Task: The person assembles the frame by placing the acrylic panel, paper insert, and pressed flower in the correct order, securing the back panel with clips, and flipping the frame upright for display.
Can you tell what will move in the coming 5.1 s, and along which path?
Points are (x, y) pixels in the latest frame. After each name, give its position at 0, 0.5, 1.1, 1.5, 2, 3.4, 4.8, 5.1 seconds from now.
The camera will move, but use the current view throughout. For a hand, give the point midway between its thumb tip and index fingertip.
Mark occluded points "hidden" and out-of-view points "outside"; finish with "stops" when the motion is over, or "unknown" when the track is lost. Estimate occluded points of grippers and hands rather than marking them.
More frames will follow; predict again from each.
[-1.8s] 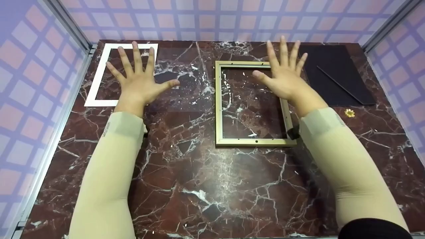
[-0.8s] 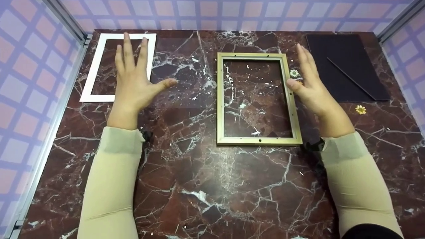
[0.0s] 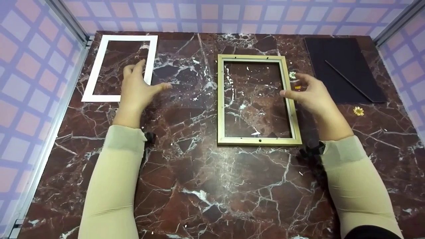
gold picture frame: (256, 98) (256, 98) (256, 98) (256, 98) (256, 98) (256, 97) (243, 91) (243, 91)
clear acrylic panel: (183, 72) (183, 72) (183, 72) (183, 72) (183, 72) (183, 71) (197, 63) (209, 58)
left hand: (155, 69) (155, 86) (158, 97) (158, 94) (158, 95) (158, 96) (159, 74) (169, 78)
right hand: (285, 79) (281, 96) (282, 97) (282, 96) (283, 95) (284, 94) (274, 92) (274, 95)

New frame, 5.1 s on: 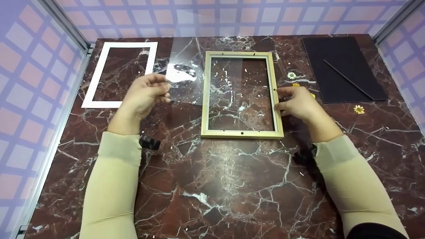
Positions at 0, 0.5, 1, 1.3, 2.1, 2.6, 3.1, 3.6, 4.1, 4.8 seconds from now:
gold picture frame: (241, 93) (237, 90) (236, 88) stops
clear acrylic panel: (207, 61) (225, 72) (233, 82) (233, 83) (235, 86) stops
left hand: (168, 83) (186, 91) (196, 98) (197, 98) (202, 100) (204, 102) (202, 98) (202, 100) (201, 100) (194, 94)

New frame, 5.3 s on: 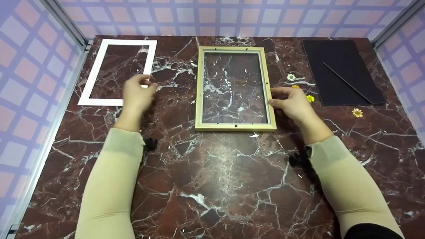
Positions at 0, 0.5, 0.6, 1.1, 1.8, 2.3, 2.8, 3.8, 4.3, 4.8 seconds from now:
white paper mat insert: (120, 71) (120, 71) (120, 71) (120, 71) (126, 73) (135, 72) (139, 74) (144, 67) (149, 40) (182, 41)
left hand: (152, 78) (107, 77) (102, 79) (104, 93) (104, 93) (103, 90) (102, 94) (108, 83) (117, 71) (146, 71)

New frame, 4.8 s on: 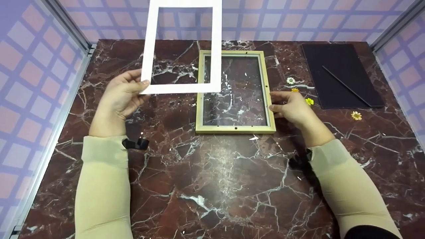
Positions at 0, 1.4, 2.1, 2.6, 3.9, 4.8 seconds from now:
white paper mat insert: (183, 46) (225, 76) (228, 80) (229, 81) (230, 85) (230, 85)
left hand: (148, 75) (193, 96) (198, 101) (198, 98) (197, 103) (194, 101)

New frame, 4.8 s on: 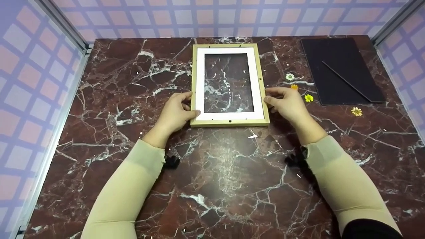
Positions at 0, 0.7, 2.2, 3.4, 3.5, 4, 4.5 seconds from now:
bright yellow pressed flower: (309, 98) (309, 98) (308, 98) (300, 92) (297, 92) (272, 86) (258, 72)
right hand: (262, 92) (294, 78) (305, 96) (297, 91) (294, 91) (271, 86) (256, 72)

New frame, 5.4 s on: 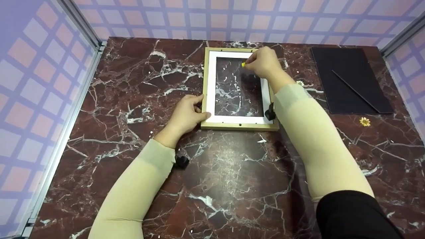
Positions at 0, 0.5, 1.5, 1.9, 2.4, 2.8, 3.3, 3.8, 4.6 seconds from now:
right hand: (243, 64) (241, 70) (261, 66) (281, 70) (299, 71) (301, 74) (302, 84) (301, 92) (300, 92)

